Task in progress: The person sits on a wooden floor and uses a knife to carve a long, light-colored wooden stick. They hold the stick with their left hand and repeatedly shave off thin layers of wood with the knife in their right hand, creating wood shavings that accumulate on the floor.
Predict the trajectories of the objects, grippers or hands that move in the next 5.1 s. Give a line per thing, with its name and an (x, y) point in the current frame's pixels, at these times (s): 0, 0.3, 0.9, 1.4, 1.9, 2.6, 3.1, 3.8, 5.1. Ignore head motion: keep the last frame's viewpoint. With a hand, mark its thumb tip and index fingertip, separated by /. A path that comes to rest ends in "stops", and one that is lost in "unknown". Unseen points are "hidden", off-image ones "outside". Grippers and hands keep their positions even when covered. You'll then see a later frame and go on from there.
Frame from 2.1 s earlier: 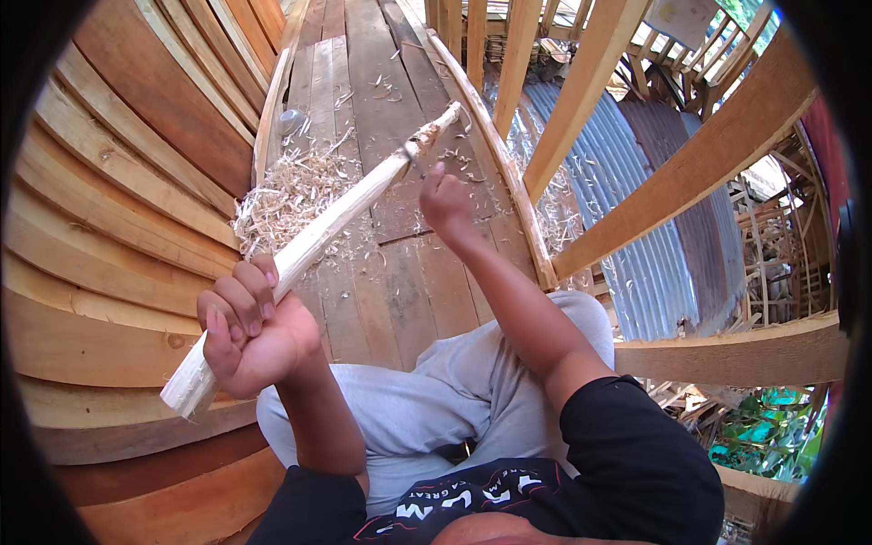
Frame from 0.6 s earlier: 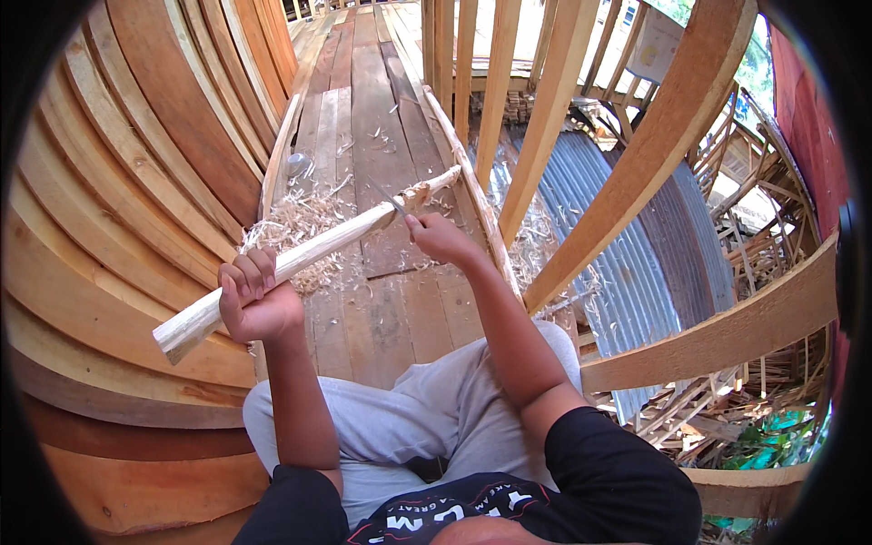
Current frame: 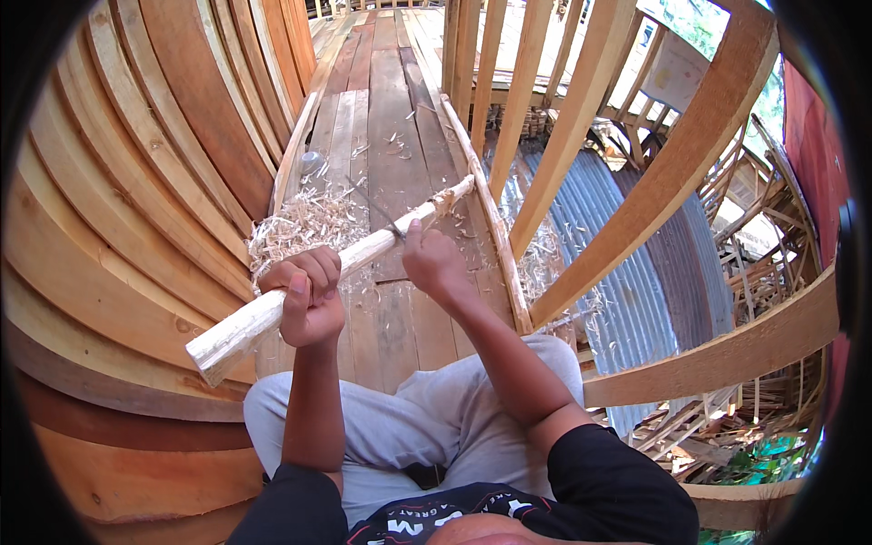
long pale wooden stick: (352, 259) (366, 258) (340, 255) (338, 255) (342, 255) (343, 251) (339, 248) (343, 246) (318, 242)
knife: (391, 223) (453, 209) (391, 232) (396, 229) (397, 231) (435, 211) (423, 211) (428, 204) (429, 186)
left hand: (300, 279)/(302, 301) (325, 287)/(321, 307) (276, 270)/(281, 295) (280, 268)/(285, 294) (287, 272)/(288, 300) (277, 266)/(283, 294) (275, 270)/(279, 297) (275, 268)/(279, 295) (268, 266)/(274, 294)
right hand: (420, 222)/(421, 252) (473, 218)/(471, 239) (416, 232)/(420, 255) (421, 230)/(422, 253) (425, 227)/(427, 249) (458, 218)/(462, 236) (446, 217)/(443, 242) (452, 209)/(456, 232) (438, 206)/(440, 223)

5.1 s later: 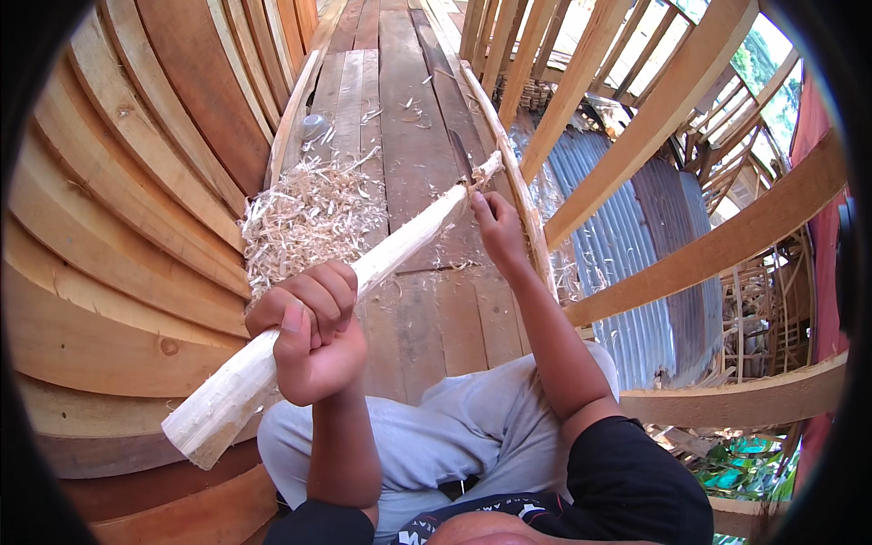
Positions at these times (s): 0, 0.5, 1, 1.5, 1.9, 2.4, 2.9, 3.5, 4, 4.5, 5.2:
long pale wooden stick: (371, 267) (389, 266) (403, 250) (417, 237) (408, 249) (392, 253) (399, 247) (420, 261) (462, 275) (466, 282) (445, 283)
knife: (466, 169) (469, 179) (477, 176) (575, 161) (456, 198) (416, 229) (442, 196) (466, 198) (479, 199) (439, 230) (467, 196)
left hand: (298, 311)/(305, 342) (317, 322)/(319, 350) (285, 305)/(292, 336) (266, 292)/(274, 323) (283, 289)/(289, 323) (266, 283)/(285, 317) (298, 281)/(300, 302) (328, 309)/(330, 325) (420, 362)/(379, 355) (440, 389)/(387, 377) (401, 378)/(367, 366)
right hand: (477, 194)/(476, 213) (479, 186)/(478, 220) (482, 178)/(493, 218) (564, 168)/(540, 183) (461, 219)/(464, 219) (452, 229)/(446, 258) (457, 215)/(469, 247) (488, 200)/(479, 233) (501, 214)/(493, 233) (477, 225)/(469, 247) (489, 214)/(482, 230)

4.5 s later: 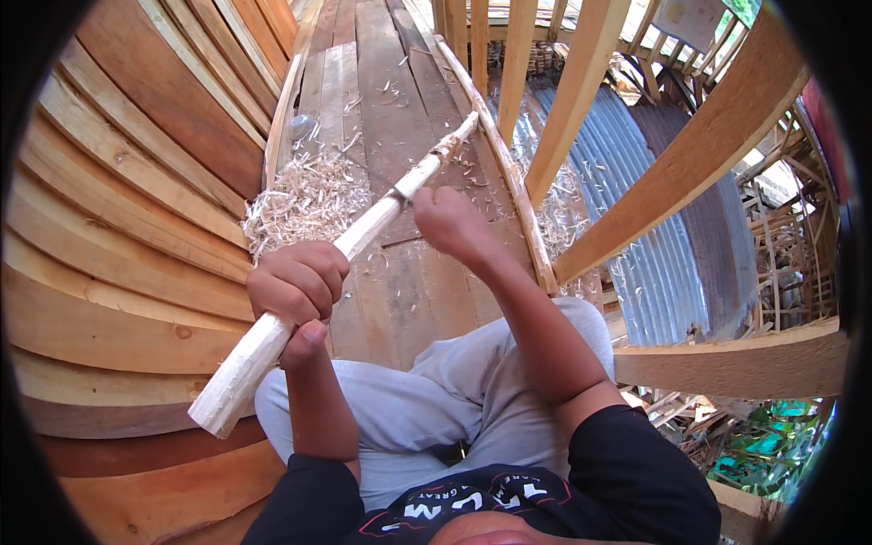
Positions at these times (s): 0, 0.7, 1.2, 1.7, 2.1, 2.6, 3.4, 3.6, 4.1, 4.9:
long pale wooden stick: (361, 233) (346, 236) (352, 242) (329, 237) (337, 234) (327, 246) (343, 240) (320, 243) (332, 233) (324, 231)
knife: (401, 196) (433, 159) (416, 177) (412, 175) (418, 170) (386, 189) (434, 160) (394, 184) (432, 155) (426, 146)
left hand: (330, 329)/(305, 323) (306, 321)/(295, 316) (320, 328)/(301, 322) (243, 311)/(273, 300) (271, 286)/(277, 301) (278, 298)/(284, 310) (298, 297)/(299, 308) (275, 299)/(281, 311) (287, 291)/(290, 302) (262, 283)/(268, 300)
right hand: (432, 185)/(438, 209) (454, 174)/(457, 191) (449, 175)/(457, 191) (439, 171)/(442, 206) (452, 170)/(452, 195) (421, 183)/(425, 212) (464, 161)/(460, 188) (424, 179)/(429, 206) (464, 152)/(470, 175) (443, 154)/(439, 178)

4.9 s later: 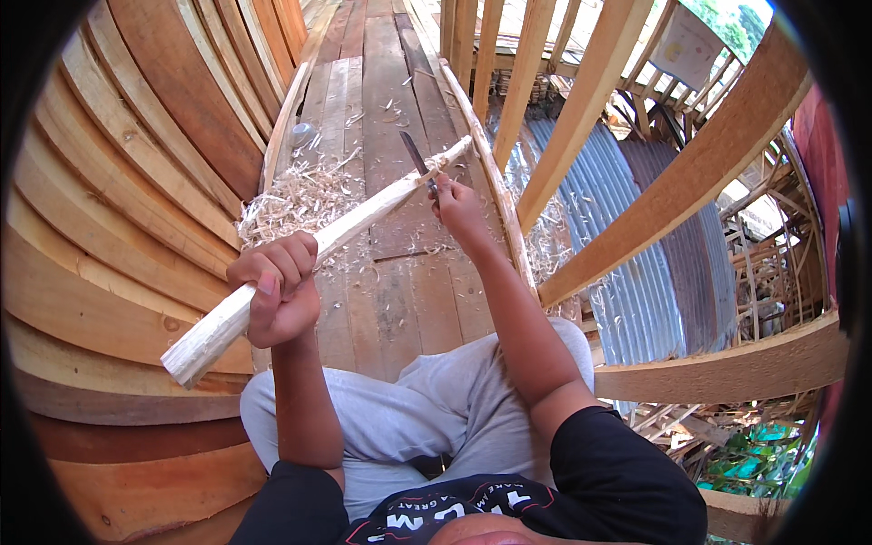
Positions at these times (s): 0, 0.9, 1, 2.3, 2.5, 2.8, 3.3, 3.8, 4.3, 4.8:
knife: (422, 169) (433, 179) (433, 178) (384, 198) (457, 134) (477, 146) (416, 199) (416, 190) (395, 204) (397, 197)
left hand: (273, 279)/(273, 298) (302, 298)/(292, 310) (300, 297)/(291, 309) (258, 281)/(259, 296) (258, 283)/(259, 295) (261, 282)/(261, 295) (252, 279)/(254, 293) (277, 321)/(280, 265) (283, 292)/(286, 303) (293, 293)/(289, 306)
right hand: (438, 178)/(432, 200) (436, 178)/(450, 210) (436, 178)/(448, 211) (406, 198)/(430, 235) (480, 149)/(472, 177) (475, 164)/(468, 166) (408, 208)/(414, 211) (409, 210)/(411, 225) (416, 209)/(414, 239) (424, 199)/(424, 224)

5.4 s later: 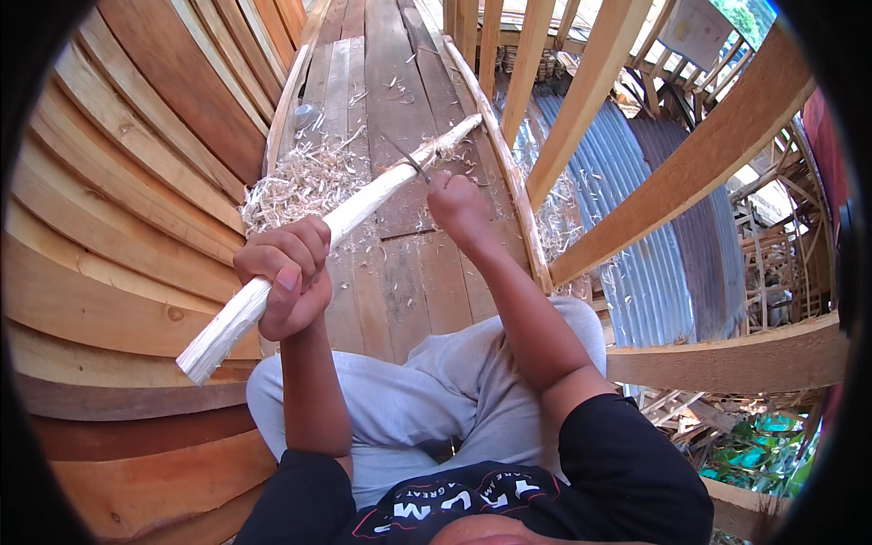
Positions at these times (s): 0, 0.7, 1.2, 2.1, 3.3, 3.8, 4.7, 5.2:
long pale wooden stick: (345, 218) (334, 223) (342, 214) (337, 218) (326, 215) (311, 215) stops
knife: (414, 166) (373, 185) (408, 166) (410, 170) (416, 164) (401, 169) (381, 169) (409, 163)
left hand: (292, 277)/(288, 288) (287, 276)/(287, 290) (294, 269)/(294, 284) (305, 268)/(304, 284) (272, 278)/(275, 291) (258, 279)/(260, 295) (231, 273)/(241, 290) (258, 272)/(264, 290)
right hand: (435, 174)/(435, 201) (415, 178)/(417, 210) (431, 177)/(427, 206) (440, 169)/(437, 197) (426, 172)/(432, 209) (417, 177)/(428, 211) (407, 177)/(411, 208) (425, 166)/(425, 202)

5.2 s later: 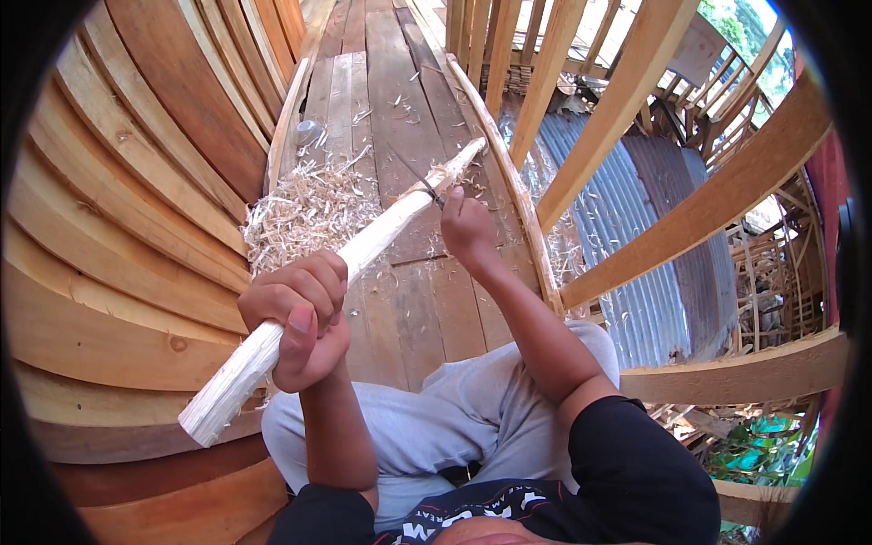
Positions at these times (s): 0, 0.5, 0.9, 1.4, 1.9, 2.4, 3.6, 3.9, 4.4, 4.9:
long pale wooden stick: (360, 252) (339, 258) (330, 258) (362, 261) (374, 265) (360, 262) (367, 253) (372, 252) (372, 256) (365, 261)
knife: (429, 188) (427, 195) (419, 201) (422, 199) (454, 167) (423, 189) (417, 202) (561, 142) (432, 198) (404, 218)
left hand: (301, 317)/(301, 334) (270, 312)/(279, 333) (270, 326)/(275, 340) (298, 339)/(294, 351) (287, 358)/(281, 365) (263, 342)/(265, 354) (259, 341)/(258, 350) (261, 337)/(261, 348) (277, 348)/(266, 354) (298, 363)/(278, 362)
right hand: (447, 192)/(443, 228) (445, 200)/(444, 229) (441, 204)/(441, 237) (456, 199)/(454, 221) (466, 172)/(458, 196) (449, 198)/(438, 222) (442, 205)/(475, 238) (550, 148)/(529, 173) (440, 210)/(444, 224) (436, 218)/(440, 248)

